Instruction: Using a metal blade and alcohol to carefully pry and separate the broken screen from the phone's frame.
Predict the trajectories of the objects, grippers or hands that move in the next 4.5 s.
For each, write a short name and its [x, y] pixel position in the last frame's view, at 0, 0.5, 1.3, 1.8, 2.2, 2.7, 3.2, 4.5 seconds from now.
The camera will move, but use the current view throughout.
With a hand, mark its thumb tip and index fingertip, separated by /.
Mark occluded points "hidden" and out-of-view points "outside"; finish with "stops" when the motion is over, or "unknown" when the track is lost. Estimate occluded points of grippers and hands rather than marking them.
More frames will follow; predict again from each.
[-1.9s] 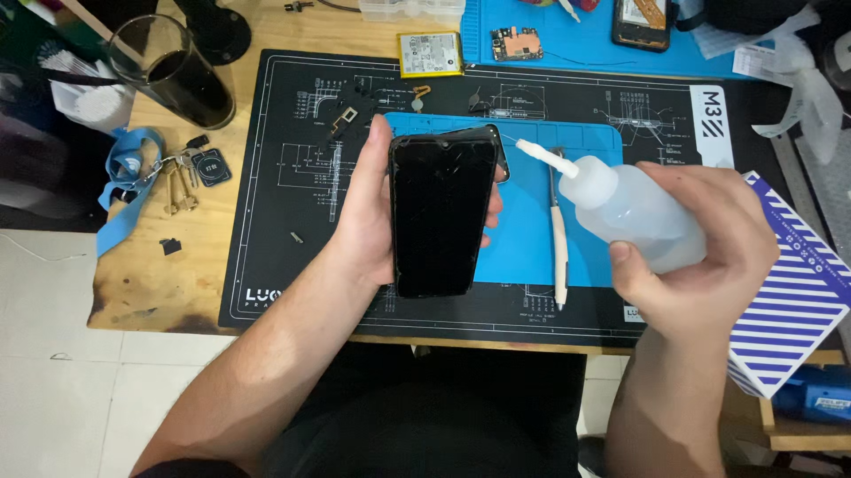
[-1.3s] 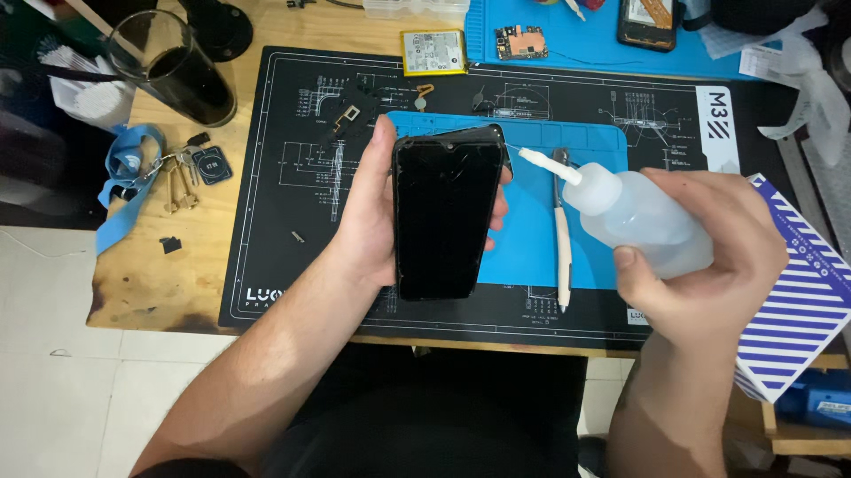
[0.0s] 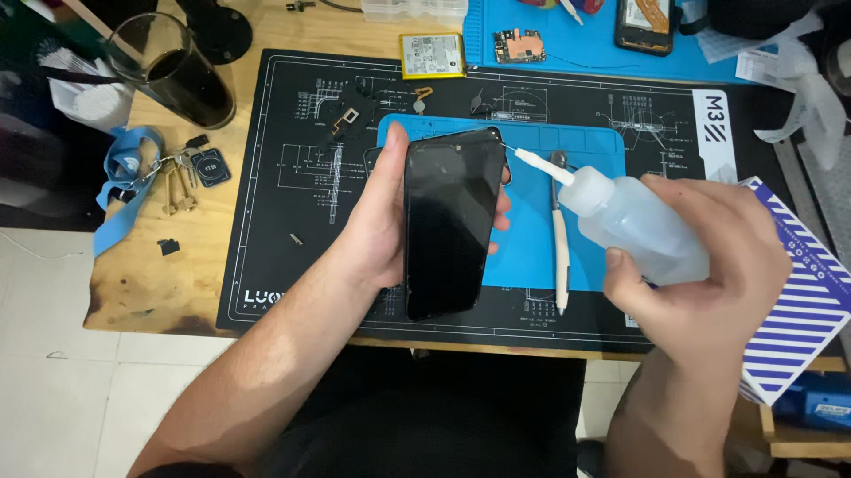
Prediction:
black phone with cracked screen: [451, 230] [448, 232] [440, 227] [455, 238] [477, 247] [464, 255] [470, 261] [461, 251]
translucent alcohol squeeze bottle: [634, 223] [633, 225] [658, 218] [660, 211] [633, 214] stops
left hand: [392, 134]/[505, 182] [396, 130]/[504, 183] [416, 136]/[503, 182] [489, 135]/[508, 226] [515, 295]/[500, 230] [473, 313]/[475, 224] [465, 318]/[451, 244] [449, 296]/[436, 226]
right hand: [612, 249]/[656, 194] [615, 251]/[654, 193] [643, 247]/[684, 199] [628, 233]/[699, 185] [604, 236]/[664, 183] [611, 234]/[704, 183] [579, 295]/[582, 292] [541, 293]/[546, 287]

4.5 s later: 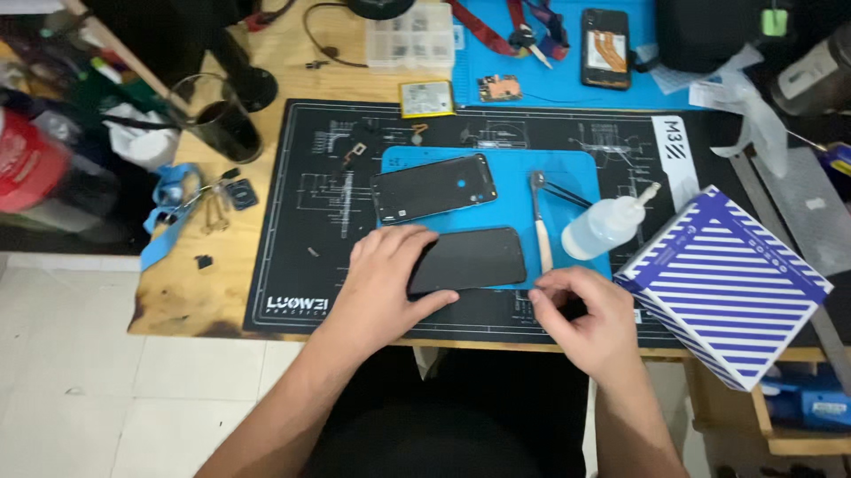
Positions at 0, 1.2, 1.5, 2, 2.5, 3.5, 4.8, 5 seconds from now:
black phone with cracked screen: [459, 260] [448, 241] stops
left hand: [451, 304]/[437, 242] [449, 298]/[431, 245] [441, 292]/[424, 241] [407, 263]/[412, 233] [401, 373]/[392, 355] outside outside outside
right hand: [535, 299]/[538, 293] [532, 293]/[533, 293] [532, 293]/[535, 288] [531, 290]/[534, 288] [546, 294]/[555, 294] outside outside outside

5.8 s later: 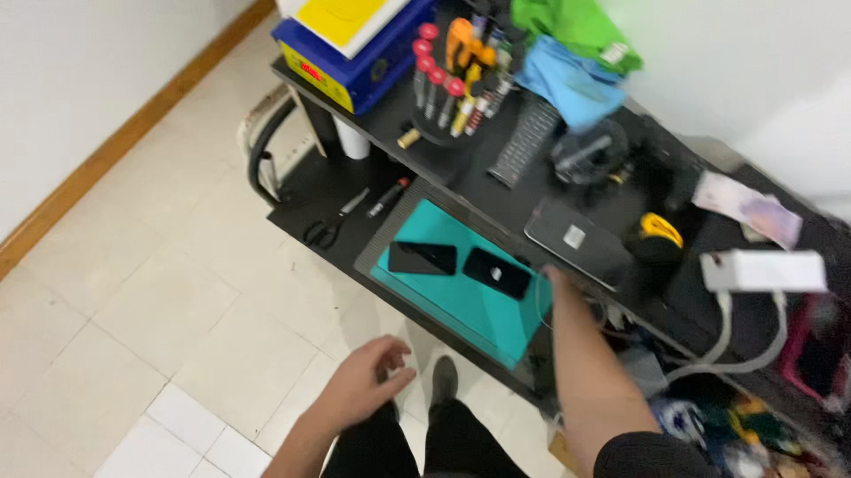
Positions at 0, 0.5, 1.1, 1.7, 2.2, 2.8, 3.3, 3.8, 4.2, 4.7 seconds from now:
black teardrop pry pick: hidden [485, 408] outside outside outside outside outside outside outside outside
left hand: [413, 378]/[410, 363] [456, 451]/[457, 412] outside outside [664, 325]/[659, 321] [620, 339]/[622, 334] outside outside outside outside
right hand: [526, 241]/[531, 251] [483, 421]/[492, 416] outside outside unknown

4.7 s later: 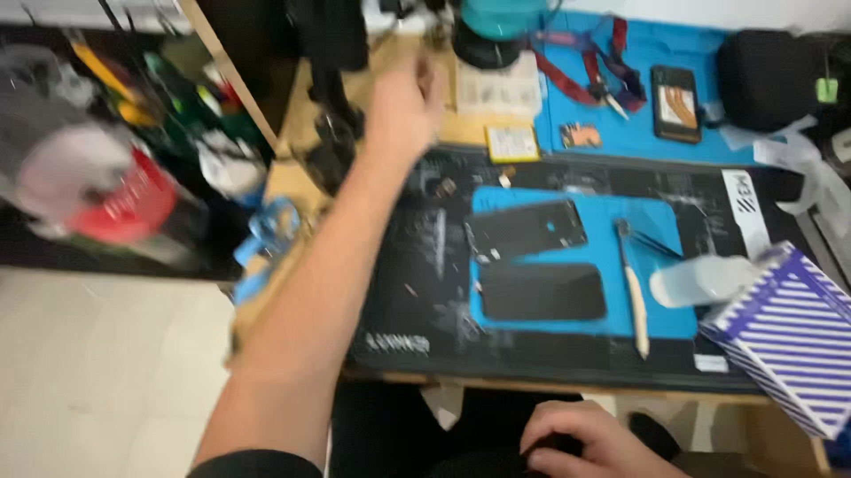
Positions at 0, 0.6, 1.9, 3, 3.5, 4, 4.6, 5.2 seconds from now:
black phone with cracked screen: [541, 292] [541, 292] [541, 292] [536, 294] [567, 269] [574, 267] stops
black teardrop pry pick: [548, 451] [623, 468] [647, 321] [646, 330] [673, 290] [654, 242] [647, 238] [641, 238]
small dropper bottle with white cap: [458, 128] [430, 127] stops
left hand: [443, 66]/[434, 74] [377, 276]/[432, 229] [597, 333]/[585, 274] [580, 334]/[576, 265] [615, 262]/[561, 232] [618, 267]/[567, 251] stops
right hand: [531, 456]/[525, 456] outside [648, 324]/[647, 325] [644, 338]/[656, 346] [685, 296]/[670, 301] [669, 244]/[653, 235] [670, 244]/[657, 233] [658, 241]/[645, 238]

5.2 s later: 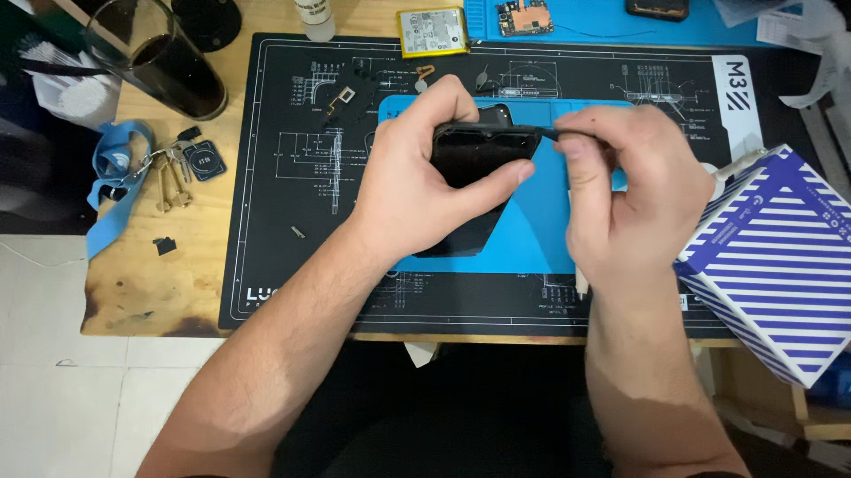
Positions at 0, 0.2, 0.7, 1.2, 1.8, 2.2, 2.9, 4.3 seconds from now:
black phone with cracked screen: [475, 182] [475, 182] [478, 184] [461, 192] [430, 245] [445, 247] [407, 263] [407, 263]
black teardrop pry pick: [565, 133] [566, 129] [600, 109] [534, 241] [529, 221] [524, 222] [519, 216] [519, 216]
left hand: [525, 175]/[458, 155] [526, 176]/[458, 153] [529, 181]/[466, 157] [489, 221]/[516, 151] [484, 250]/[496, 193] [486, 272]/[511, 217] [29, 147]/outside outside
right hand: [581, 133]/[566, 132] [576, 127]/[556, 125] [614, 112]/[597, 106] [533, 250]/[536, 231] [542, 238]/[524, 208] [537, 256]/[520, 225] [526, 262]/[517, 241] [304, 319]/[291, 261]

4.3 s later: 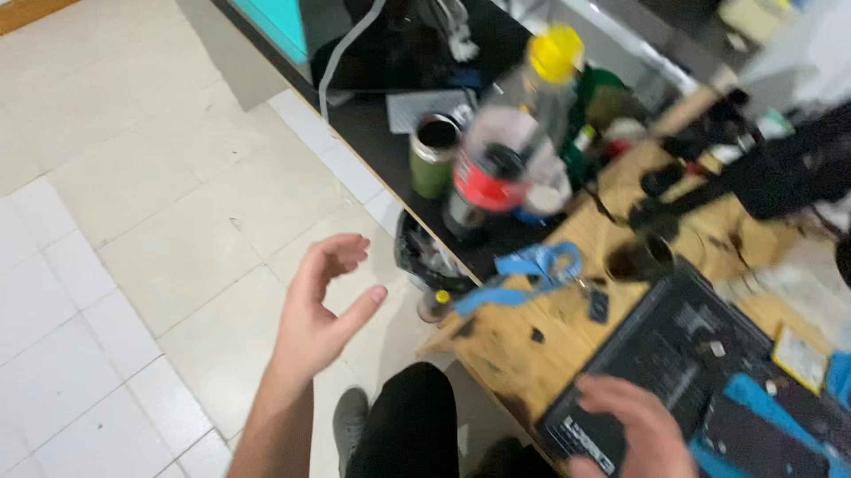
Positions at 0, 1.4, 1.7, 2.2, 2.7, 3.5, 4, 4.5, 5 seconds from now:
yellow and black utility knife: hidden hidden hidden hidden hidden hidden hidden [340, 125] outside
left hand: [384, 296]/[362, 249] outside outside outside [87, 99]/[170, 99] [491, 126]/[511, 129] [498, 119]/[512, 128] [311, 114]/[303, 106] outside
right hand: [573, 459]/[590, 407] outside outside [54, 20]/[127, 28] outside/[73, 244] [143, 401]/[198, 404] [250, 472]/[286, 465] outside outside

